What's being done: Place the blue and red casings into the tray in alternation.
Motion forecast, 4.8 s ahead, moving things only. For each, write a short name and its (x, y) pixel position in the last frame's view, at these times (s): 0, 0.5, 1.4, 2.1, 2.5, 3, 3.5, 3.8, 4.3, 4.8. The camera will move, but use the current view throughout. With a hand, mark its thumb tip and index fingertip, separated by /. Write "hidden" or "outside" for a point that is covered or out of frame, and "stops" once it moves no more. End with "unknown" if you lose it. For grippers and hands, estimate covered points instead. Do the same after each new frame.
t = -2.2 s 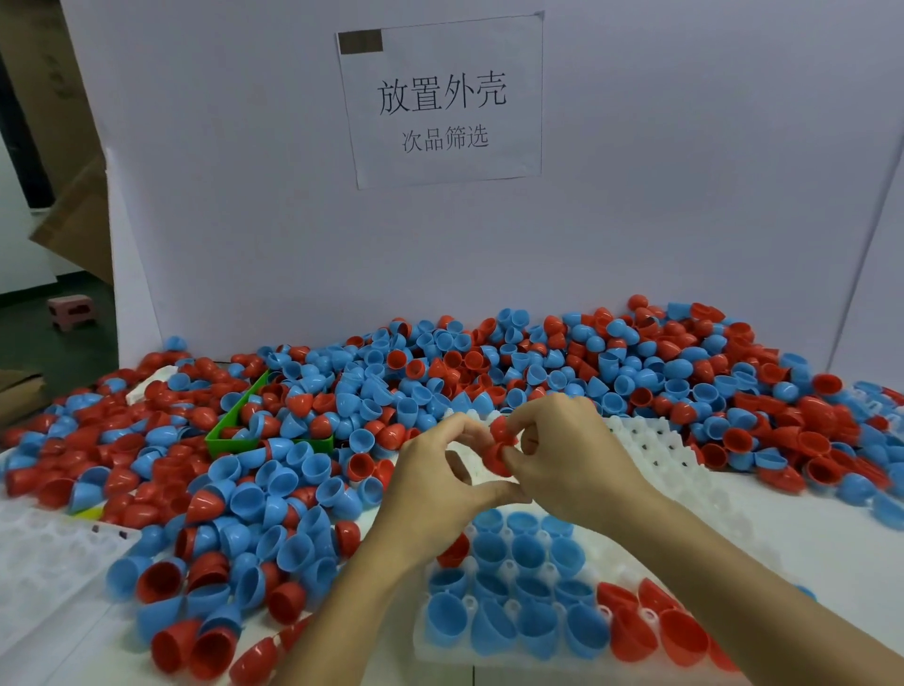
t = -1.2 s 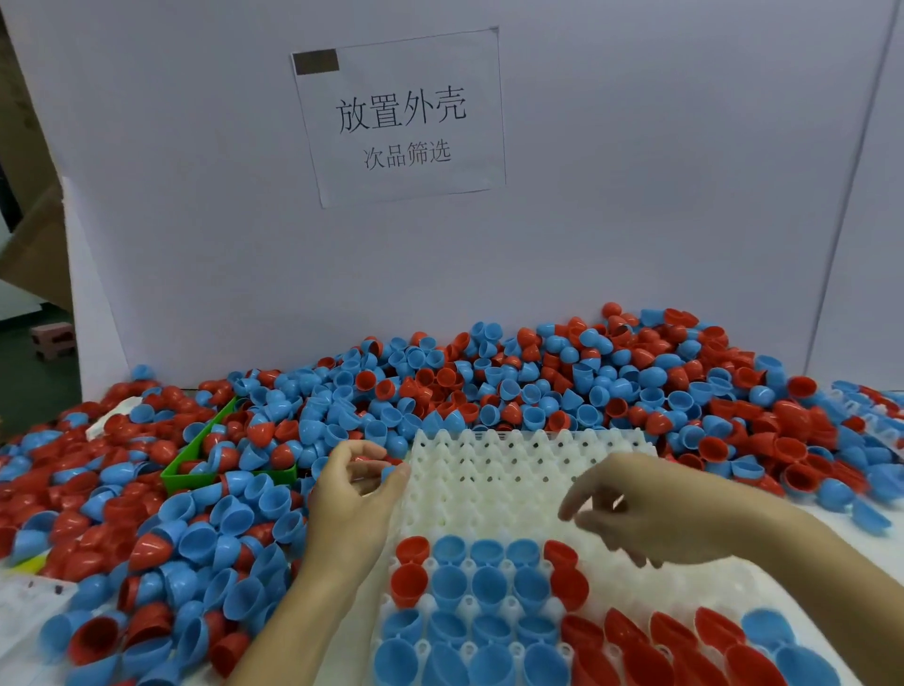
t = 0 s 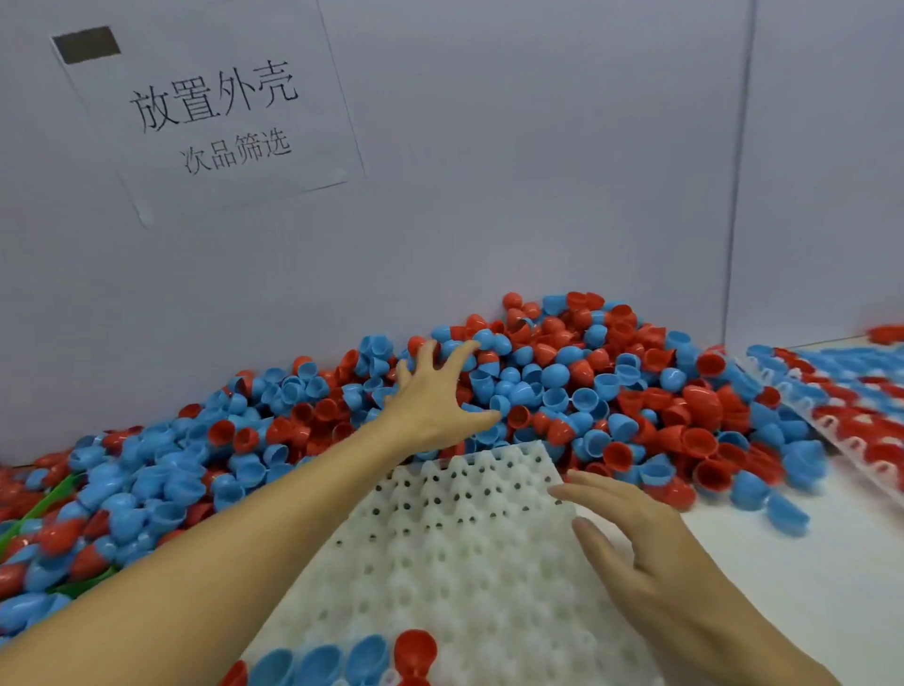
bunch of red and blue casings: hidden (486, 348) (467, 351) (401, 307) (300, 306) (176, 382) (303, 416) (315, 418) (305, 417) (290, 409)
red casing: hidden hidden hidden hidden hidden hidden hidden hidden (323, 445) (433, 553)
left hand: (498, 414)/(478, 343) (519, 410)/(508, 333) (484, 397)/(488, 355) (411, 313)/(392, 294) (318, 306)/(285, 290) (184, 376)/(176, 357) (337, 418)/(307, 392) (347, 419)/(322, 388) (317, 433)/(328, 380) (303, 418)/(304, 378)
right hand: (566, 514)/(538, 487) (568, 518)/(546, 489) (567, 522)/(544, 504) (569, 528)/(546, 513) (580, 528)/(551, 508) (413, 359)/(390, 349) (310, 459)/(268, 425) (350, 440)/(306, 424) (363, 416)/(313, 404) (457, 544)/(422, 550)

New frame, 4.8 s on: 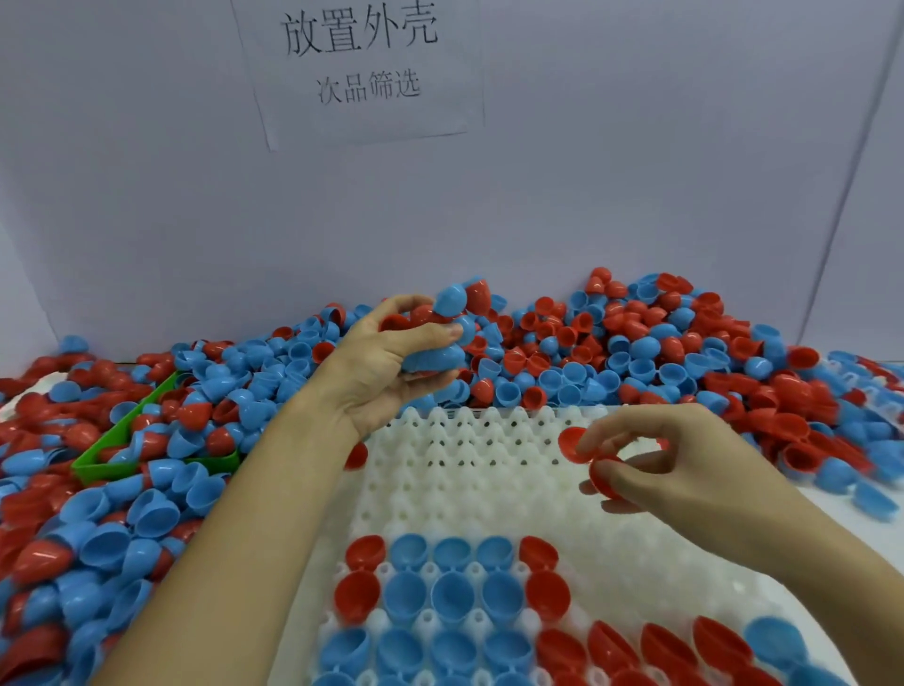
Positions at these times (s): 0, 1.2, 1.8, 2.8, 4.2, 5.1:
bunch of red and blue casings: (439, 325) (481, 400) (488, 438) (454, 436) stops
red casing: (592, 460) hidden (592, 580) stops
blue casing: hidden hidden (541, 437) (608, 435) (617, 539) (637, 581)
left hand: (461, 332)/(447, 301) (522, 419)/(497, 383) (526, 460)/(510, 430) (488, 454)/(482, 423) (489, 449)/(475, 419) (497, 451)/(484, 424)

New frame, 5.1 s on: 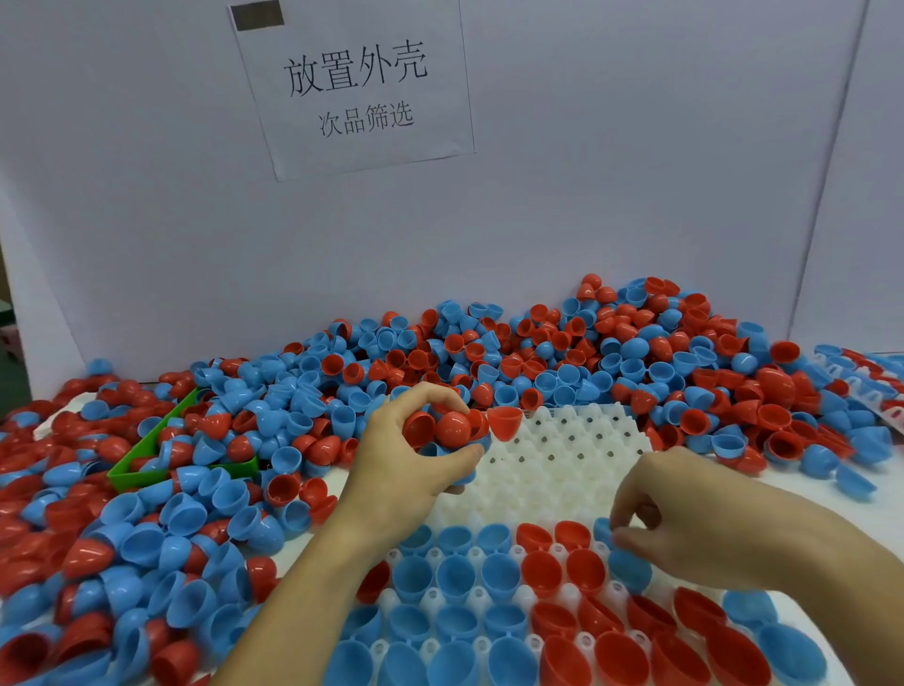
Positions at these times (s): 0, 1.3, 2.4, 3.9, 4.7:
bunch of red and blue casings: (453, 430) (471, 455) (464, 454) (469, 435) (445, 425)
red casing: (501, 421) (551, 462) (664, 552) hidden (664, 550)
blue casing: hidden hidden hidden (528, 470) (686, 474)
left hand: (491, 444)/(477, 418) (509, 488)/(505, 450) (502, 478)/(496, 445) (511, 459)/(496, 422) (484, 441)/(472, 409)
right hand: (597, 526)/(593, 523) (557, 454)/(533, 452) (636, 549)/(627, 540) (520, 459)/(514, 480) (664, 472)/(669, 464)

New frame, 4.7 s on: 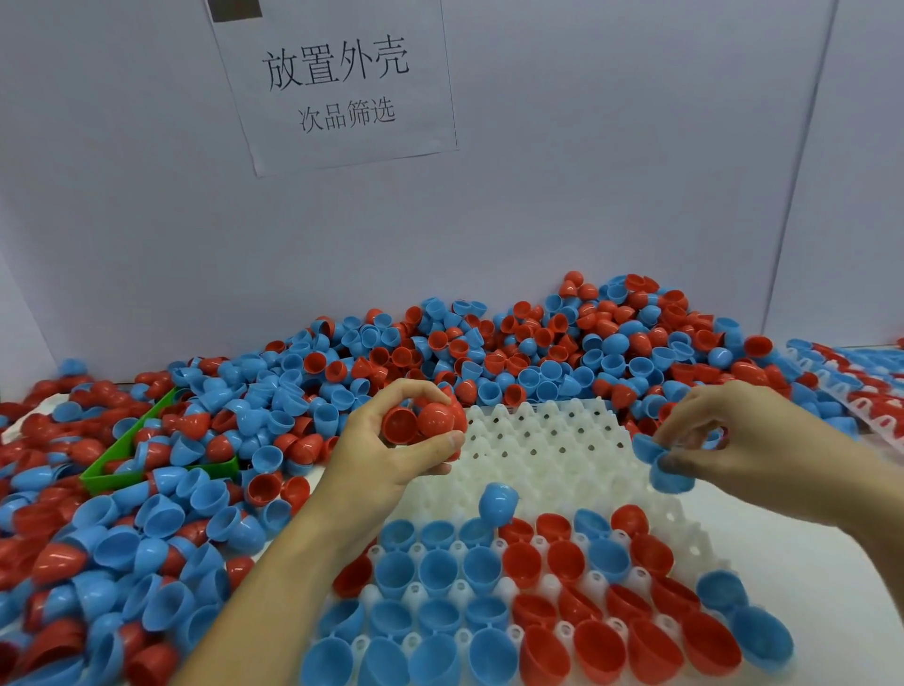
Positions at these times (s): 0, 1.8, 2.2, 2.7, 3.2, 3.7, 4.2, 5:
bunch of red and blue casings: (427, 420) (427, 419) (426, 417) (443, 428) (436, 418) (366, 401) (315, 402) hidden
blue casing: (661, 464) hidden hidden (679, 535) stops
cluster of red casings: hidden hidden hidden (481, 417) (485, 412) (508, 383) (520, 390) (524, 398)
left hand: (465, 436)/(453, 404) (471, 433)/(456, 402) (468, 428)/(456, 397) (470, 435)/(468, 402) (454, 407)/(448, 381) (392, 381)/(376, 358) (350, 396)/(340, 382) (449, 469)/(457, 452)
right hand: (641, 464)/(645, 455) (460, 153)/(506, 108) (477, 415)/(450, 387) (469, 426)/(472, 405) (471, 420)/(484, 416) (509, 392)/(519, 394) (528, 385)/(520, 386) (526, 390)/(524, 395)

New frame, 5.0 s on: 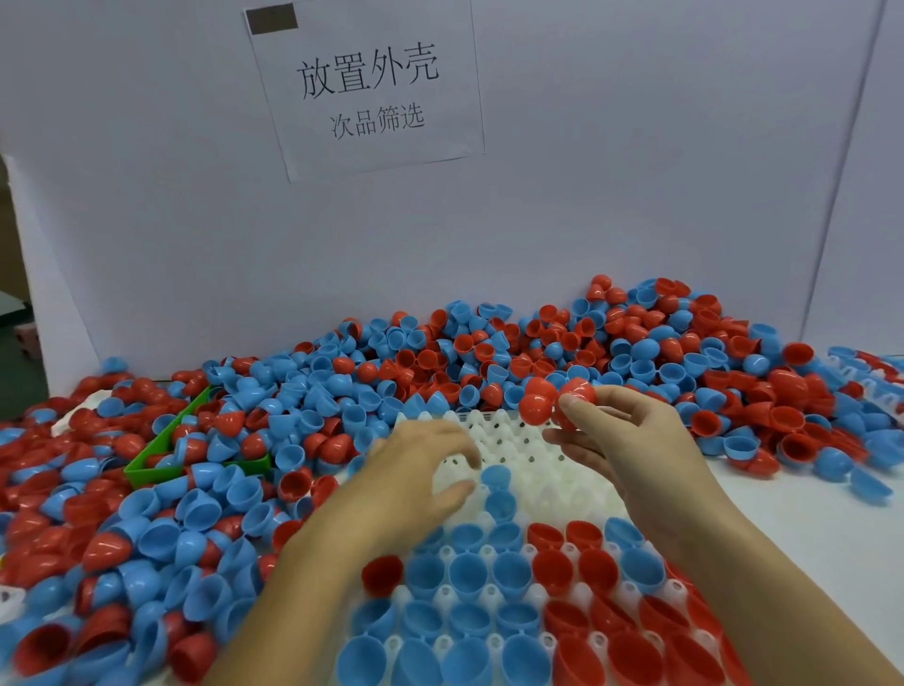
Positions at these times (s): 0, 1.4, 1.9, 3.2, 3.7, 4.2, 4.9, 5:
blue casing: (499, 492) (394, 495) hidden hidden hidden hidden (395, 494) (395, 494)
cluster of red casings: (555, 403) (559, 399) (485, 412) (415, 426) (440, 425) (454, 440) (369, 408) (359, 405)
red casing: hidden hidden hidden hidden hidden hidden (493, 441) (457, 454)
left hand: (477, 472)/(485, 456) (402, 481)/(416, 466) (486, 396)/(516, 408) (424, 409)/(427, 405) (447, 412)/(454, 408) (464, 420)/(484, 422) (372, 377)/(376, 382) (363, 375)/(367, 380)
right hand: (557, 395)/(555, 401) (563, 391)/(557, 393) (483, 439)/(479, 433) (731, 335)/(701, 340) (485, 376)/(459, 359) (474, 438)/(456, 427) (484, 432)/(478, 433) (457, 442)/(458, 450)

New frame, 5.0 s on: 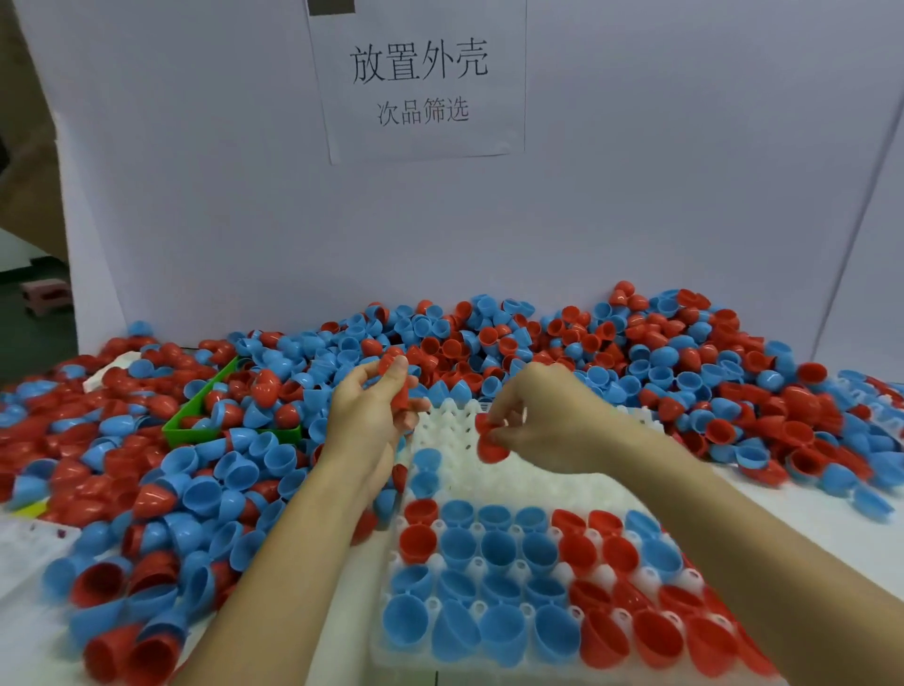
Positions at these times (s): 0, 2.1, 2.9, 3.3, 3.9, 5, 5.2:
cluster of red casings: (397, 385) (489, 395) (523, 402) (517, 431) (491, 478) (501, 469) (501, 469)
red casing: (490, 438) (462, 474) stops
blue casing: hidden hidden hidden hidden hidden (400, 412) (432, 363)
left hand: (404, 357)/(405, 363) (485, 379)/(488, 368) (509, 389)/(523, 379) (409, 360)/(424, 366) (395, 363)/(410, 365) (399, 408)/(406, 402) (427, 361)/(441, 356)
right hand: (490, 428)/(489, 435) (546, 423)/(530, 407) (509, 403)/(498, 394) (521, 424)/(522, 432) (490, 471)/(497, 470) (543, 353)/(527, 353) (544, 356)/(527, 355)

